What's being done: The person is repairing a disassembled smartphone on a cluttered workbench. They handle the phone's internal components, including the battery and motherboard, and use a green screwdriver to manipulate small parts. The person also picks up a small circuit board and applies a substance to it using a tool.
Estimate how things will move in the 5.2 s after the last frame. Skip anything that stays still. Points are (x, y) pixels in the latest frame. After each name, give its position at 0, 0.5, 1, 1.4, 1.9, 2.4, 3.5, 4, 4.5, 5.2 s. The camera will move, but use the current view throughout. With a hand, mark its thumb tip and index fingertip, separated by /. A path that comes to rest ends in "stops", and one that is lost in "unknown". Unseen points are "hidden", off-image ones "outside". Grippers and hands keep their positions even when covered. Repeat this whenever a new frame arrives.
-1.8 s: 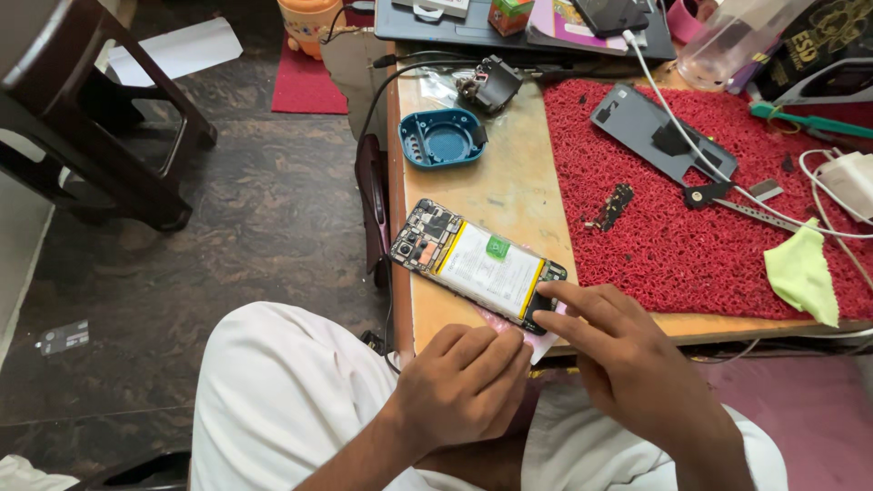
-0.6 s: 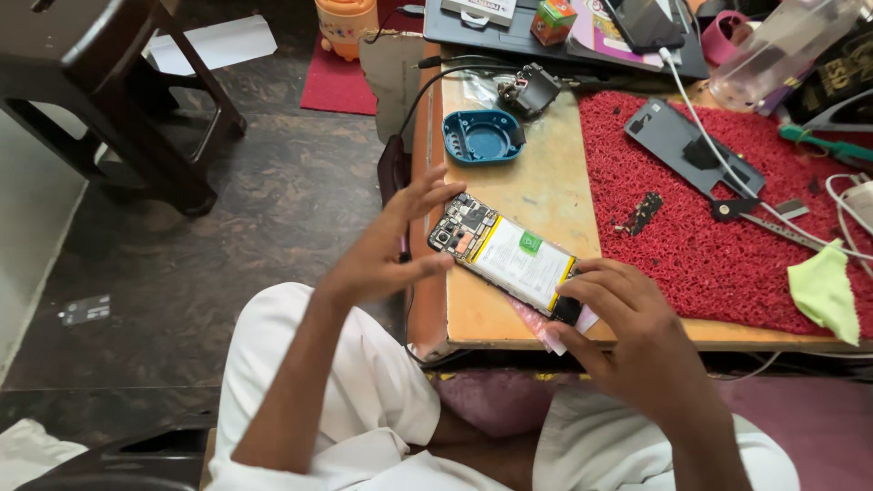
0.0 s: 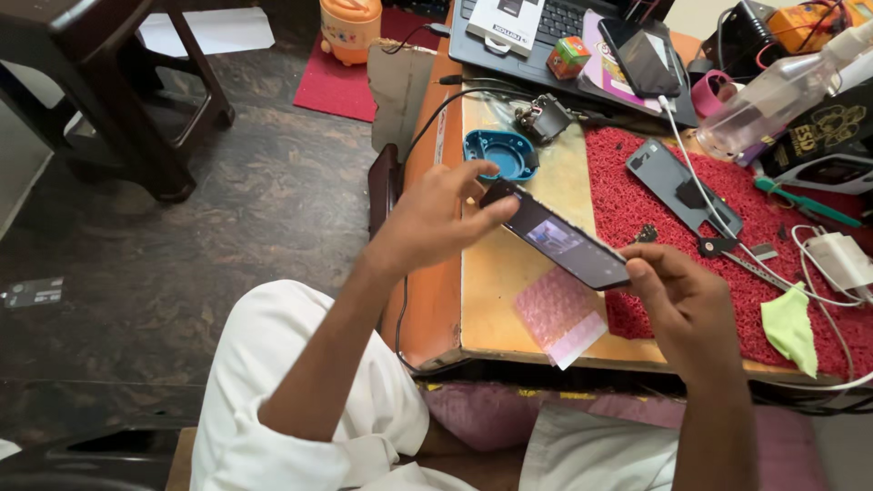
opened smartphone with exposed battery: (557, 236) (561, 227) (563, 229) (562, 230) (561, 230) (561, 231) (562, 232) (550, 267) (539, 273) (533, 277)
left hand: (507, 214)/(491, 177) (499, 226)/(495, 177) (488, 220)/(494, 179) (499, 224)/(497, 181) (512, 223)/(494, 178) (496, 228)/(494, 178) (492, 226)/(493, 182) (495, 257)/(489, 193) (482, 268)/(473, 190) (468, 289)/(478, 191)
right hand: (633, 264)/(621, 254) (641, 249)/(624, 243) (644, 252)/(624, 245) (643, 252)/(626, 246) (643, 254)/(624, 248) (642, 254)/(625, 248) (639, 259)/(623, 252) (611, 314)/(631, 285) (595, 327)/(622, 292) (577, 345)/(590, 328)

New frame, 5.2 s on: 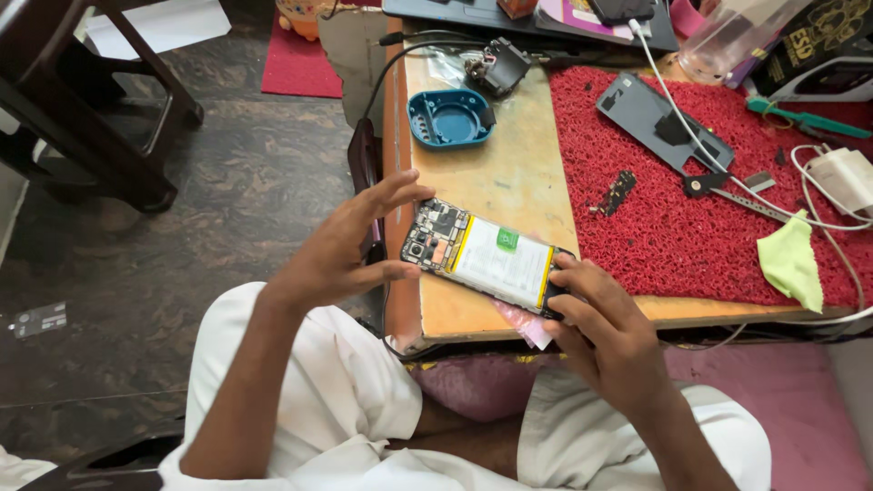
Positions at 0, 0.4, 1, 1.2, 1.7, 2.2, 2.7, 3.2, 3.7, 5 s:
opened smartphone with exposed battery: (488, 256) (487, 255) (485, 256) (484, 255) (481, 255) (481, 260) (477, 259) (478, 263) (475, 272) (480, 263)
left hand: (420, 278)/(415, 169) (527, 373)/(532, 307) (527, 359)/(553, 313) (529, 361)/(560, 310) (533, 361)/(550, 314) (532, 360)/(547, 322) (536, 344)/(545, 319) (531, 312)/(545, 311) (520, 311)/(544, 312) (541, 342)/(553, 313)
right hand: (545, 323)/(557, 304) (542, 340)/(557, 303) (577, 314)/(604, 246) (580, 308)/(602, 241) (592, 307)/(603, 257) (574, 313)/(556, 282) (572, 310)/(552, 283) (571, 304)/(553, 286) (567, 312)/(549, 295) (585, 317)/(555, 292)

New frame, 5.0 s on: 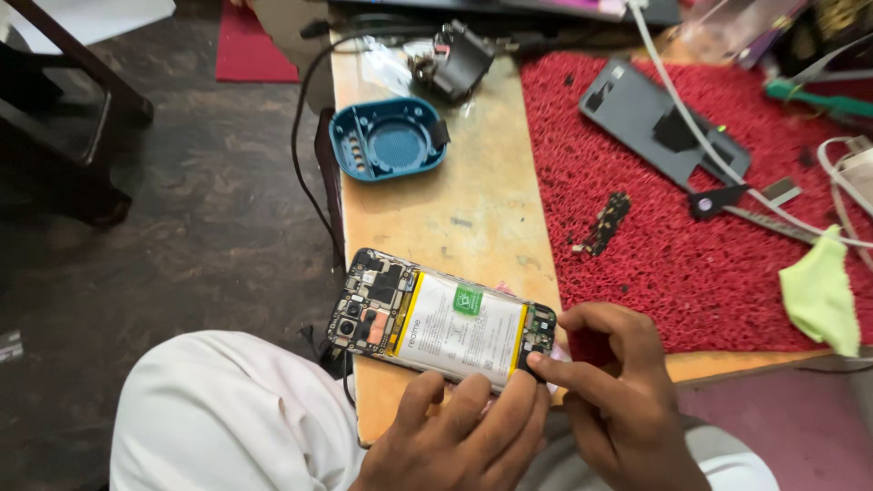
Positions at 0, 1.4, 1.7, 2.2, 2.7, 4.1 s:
left hand: (518, 425)/(533, 389) (530, 469)/(544, 423) (530, 469)/(542, 419) (529, 467)/(545, 417) (528, 469)/(545, 414) (528, 472)/(539, 428)
right hand: (574, 381)/(535, 358) (585, 390)/(547, 362) stops

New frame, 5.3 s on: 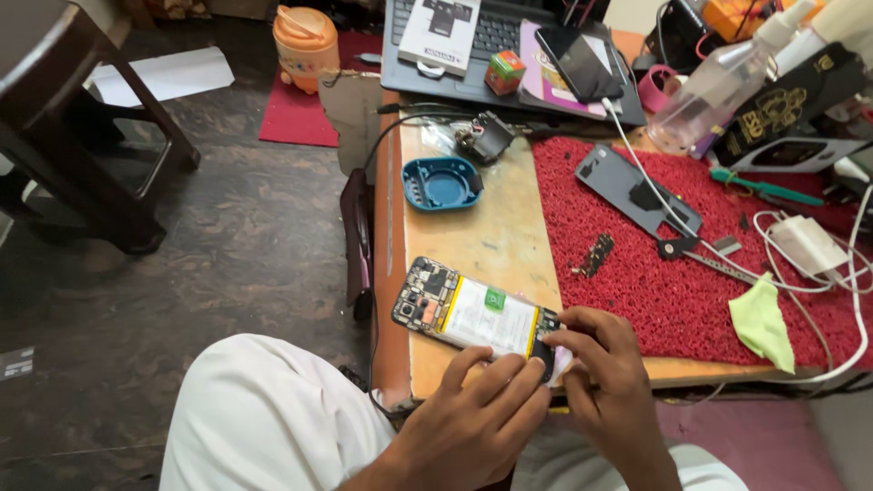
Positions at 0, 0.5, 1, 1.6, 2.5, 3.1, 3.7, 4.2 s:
left hand: (528, 430)/(535, 388) (540, 418)/(533, 383) (541, 422)/(542, 380) (528, 414)/(540, 375) stops
right hand: (575, 369)/(553, 337) (572, 364)/(556, 331) (578, 364)/(552, 333) (578, 366)/(546, 332) (570, 361)/(542, 332) (574, 360)/(538, 329) (573, 358)/(541, 331) (553, 344)/(540, 330)

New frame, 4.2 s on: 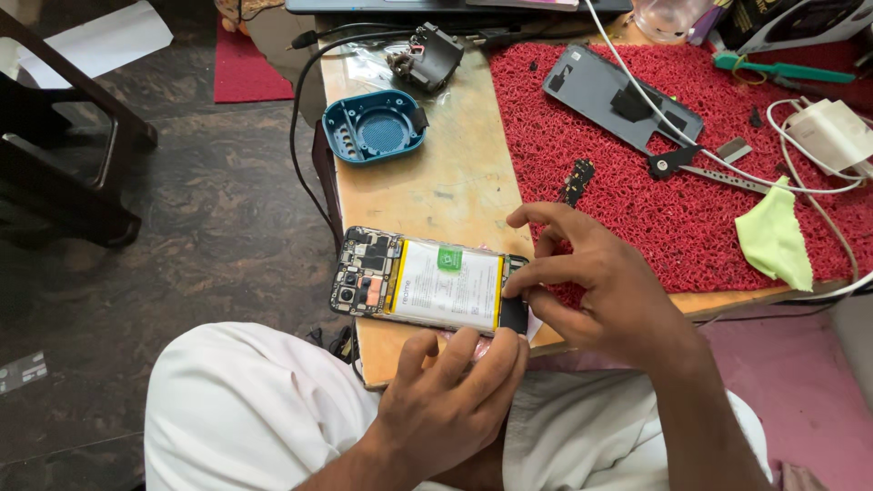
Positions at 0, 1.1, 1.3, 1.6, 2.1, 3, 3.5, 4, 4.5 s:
right hand: (529, 302)/(512, 289) (519, 295)/(517, 208) (517, 295)/(511, 237) (523, 302)/(513, 288) (528, 310)/(507, 293) (544, 295)/(505, 289) stops

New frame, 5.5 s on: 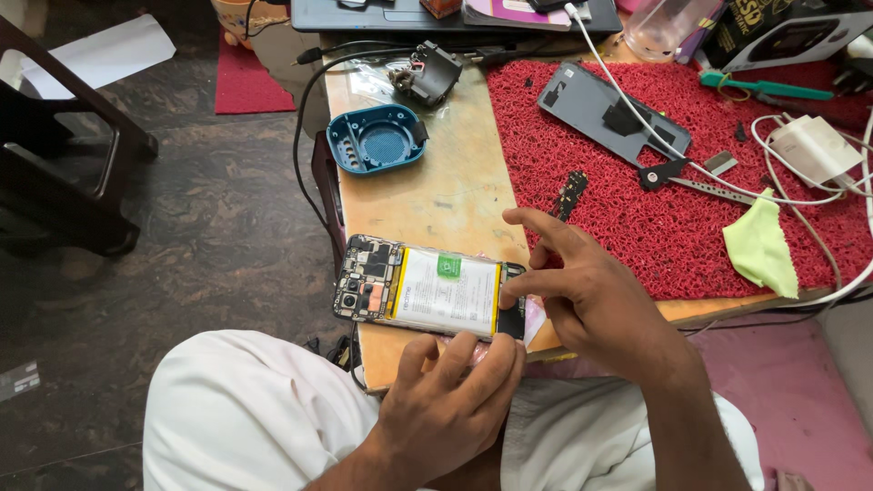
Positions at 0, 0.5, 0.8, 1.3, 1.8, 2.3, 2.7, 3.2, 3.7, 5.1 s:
black speaker module with circuit board: (427, 75) (427, 75) (427, 75) (427, 75) (427, 75) (427, 75) (427, 75) (427, 75) (427, 75) (466, 132)
left hand: (503, 382)/(513, 347) (504, 381)/(513, 347) (504, 381)/(513, 347) (504, 381)/(512, 347) (500, 380)/(511, 344) (504, 378)/(512, 344) (502, 382)/(513, 346) (505, 391)/(513, 350) (500, 401)/(508, 360) (488, 394)/(497, 362)
right hand: (540, 299)/(504, 295) (541, 300)/(504, 294) (541, 299)/(505, 295) (541, 300)/(506, 295) (536, 296)/(504, 295) (535, 295)/(505, 293) (538, 299)/(507, 298) (560, 292)/(538, 281) (520, 176)/(522, 144) (503, 161)/(497, 60)

